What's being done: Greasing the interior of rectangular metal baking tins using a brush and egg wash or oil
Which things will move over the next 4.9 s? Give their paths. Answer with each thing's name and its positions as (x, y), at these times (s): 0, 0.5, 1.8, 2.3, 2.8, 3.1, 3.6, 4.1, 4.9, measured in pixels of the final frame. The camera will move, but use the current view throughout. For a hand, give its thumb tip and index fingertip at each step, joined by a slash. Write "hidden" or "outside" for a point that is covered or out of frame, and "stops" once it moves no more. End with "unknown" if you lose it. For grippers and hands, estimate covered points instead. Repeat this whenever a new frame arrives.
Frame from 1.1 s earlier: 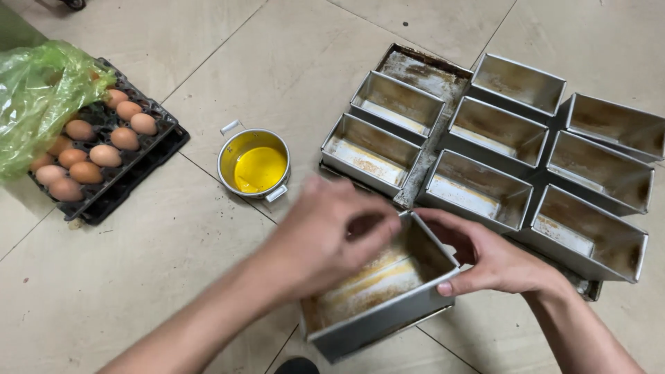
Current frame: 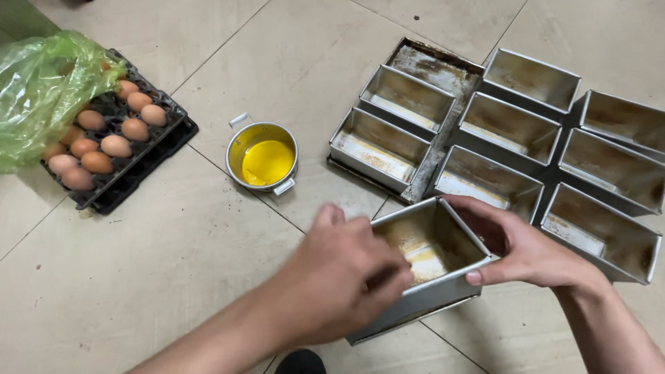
rectangular metal baking tin: (414, 268) (421, 261) (392, 284) (381, 291) outside outside (447, 40) stops
rectangular metal baking tin: (486, 185) (486, 185) (486, 185) (486, 185) (486, 185) (486, 185) (486, 185) (486, 185) (374, 226)
wooden-handled pastry brush: (380, 278) (334, 238) (363, 225) (385, 227) (238, 124) (234, 126) (236, 134) (219, 147) (254, 138)
left hand: (409, 275)/(401, 284) (379, 227)/(378, 231) (399, 232)/(393, 241) (407, 233)/(403, 241) (227, 116)/(238, 115) (219, 125)/(228, 124) (226, 132)/(236, 128) (220, 145)/(223, 142) (258, 132)/(251, 145)
right hand: (474, 284)/(444, 204) (488, 279)/(458, 202) (454, 292)/(424, 216) (446, 299)/(414, 224) (488, 64)/outside (456, 48)/outside (450, 68)/(483, 23) (448, 222)/(476, 151) (391, 267)/(432, 202)

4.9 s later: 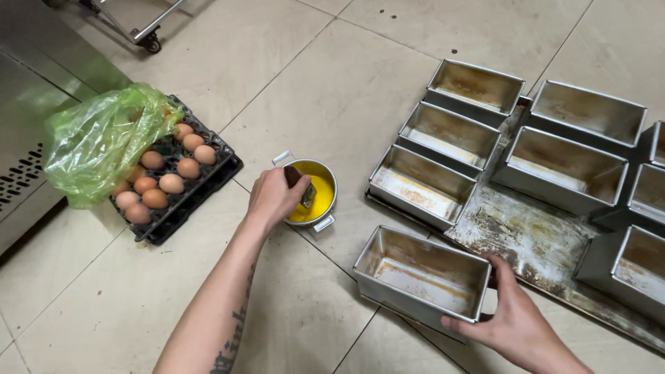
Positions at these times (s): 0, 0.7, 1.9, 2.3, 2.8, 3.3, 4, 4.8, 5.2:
rectangular metal baking tin: (423, 278) (415, 274) (428, 263) (422, 260) (422, 260) (429, 259) (430, 259) (422, 253) (426, 250)
wooden-handled pastry brush: (300, 186) (283, 209) (423, 272) (451, 301) (455, 301) (438, 290) (415, 277) (438, 305) (443, 293)
left hand: (305, 181)/(297, 192) (295, 199)/(298, 192) (433, 263)/(430, 254) (471, 302)/(472, 295) (476, 300)/(475, 287) (454, 291)/(450, 290) (411, 269)/(409, 256) (460, 305)/(461, 287) (468, 296)/(471, 286)
right hand: (444, 326)/(487, 253) (430, 320)/(478, 258) (439, 332)/(490, 268) (439, 331)/(491, 267) (442, 333)/(499, 264) (443, 331)/(506, 264) (445, 326)/(506, 261) (434, 322)/(501, 262) (436, 327)/(504, 262)

